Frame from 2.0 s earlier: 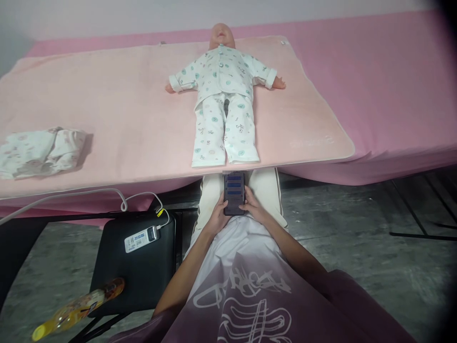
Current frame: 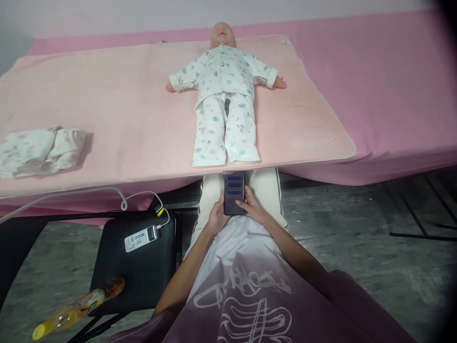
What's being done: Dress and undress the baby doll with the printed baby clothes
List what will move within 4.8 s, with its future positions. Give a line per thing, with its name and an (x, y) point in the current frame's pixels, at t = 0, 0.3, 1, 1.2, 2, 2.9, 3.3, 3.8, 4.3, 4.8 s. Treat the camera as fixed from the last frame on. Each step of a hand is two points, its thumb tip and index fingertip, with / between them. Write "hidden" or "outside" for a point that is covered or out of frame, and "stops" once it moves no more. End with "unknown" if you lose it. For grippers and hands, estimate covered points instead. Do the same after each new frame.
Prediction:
left hand: (225, 198)/(232, 188) (229, 197)/(232, 187) (235, 203)/(229, 185) (227, 199)/(231, 185) (234, 204)/(231, 185) (235, 206)/(232, 185) (234, 205)/(232, 185) stops

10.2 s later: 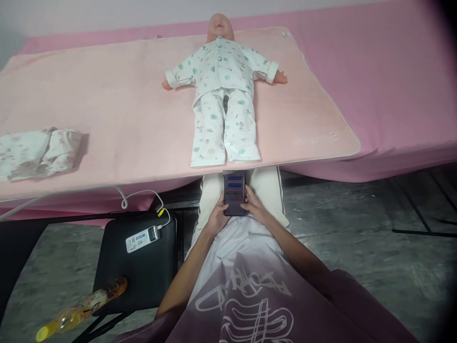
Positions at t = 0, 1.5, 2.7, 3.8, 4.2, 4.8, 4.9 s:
black smartphone: (234, 193) (236, 192) (214, 188) (217, 207) (214, 210) stops
left hand: (230, 204)/(232, 186) (237, 208)/(235, 187) (203, 180)/(205, 175) (201, 213)/(205, 201) (200, 211)/(204, 199) (186, 202)/(194, 194) (177, 186)/(187, 178)
right hand: (239, 204)/(238, 184) (240, 195)/(240, 186) (218, 180)/(222, 168) (227, 209)/(226, 206) (225, 209)/(225, 212) (243, 191)/(242, 198) (249, 169)/(251, 178)

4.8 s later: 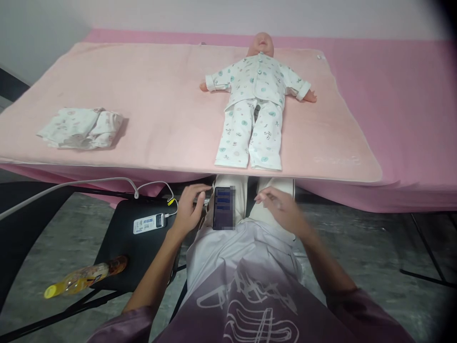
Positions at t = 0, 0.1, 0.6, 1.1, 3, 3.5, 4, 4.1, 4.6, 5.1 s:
white printed baby shirt: (258, 79) (258, 79) (257, 84) stops
left hand: (205, 196)/(213, 189) (204, 179)/(213, 173) (261, 58)/(251, 67) (253, 74)/(247, 76) (255, 62)/(248, 63) unknown
right hand: (260, 196)/(257, 202) (275, 176)/(273, 184) (264, 64)/(269, 69) (255, 76)/(263, 73) unknown

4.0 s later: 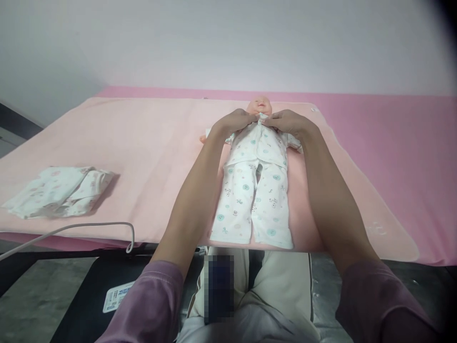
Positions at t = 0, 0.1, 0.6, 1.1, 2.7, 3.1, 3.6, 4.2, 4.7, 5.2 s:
right hand: (258, 125)/(267, 128) (259, 126)/(267, 128) (261, 125)/(267, 127) (265, 121)/(266, 124) (261, 116)/(263, 117) stops

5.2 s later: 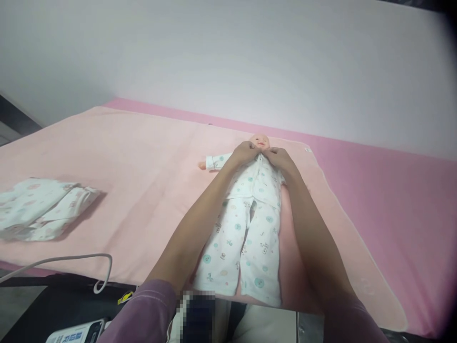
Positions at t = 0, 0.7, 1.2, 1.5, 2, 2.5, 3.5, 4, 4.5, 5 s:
white printed baby pants: (245, 246) (245, 246) (245, 246) (245, 246) (245, 246) (245, 246) (250, 255) (251, 266) (251, 286) (249, 322)
left hand: (261, 151)/(254, 155) (259, 150)/(257, 152) (261, 148)/(259, 153) (260, 149)/(260, 154) (247, 195)/(245, 186) (203, 176)/(201, 172) (249, 234)/(236, 205) (241, 263)/(232, 221) (237, 291)/(231, 241) (233, 302)/(220, 284)
right hand: (263, 152)/(263, 157) (263, 153)/(264, 154) (264, 152)/(264, 154) (264, 154)/(269, 154) (264, 196)/(270, 196) (315, 205)/(318, 204) (265, 238)/(277, 213) (265, 254)/(272, 213) unknown

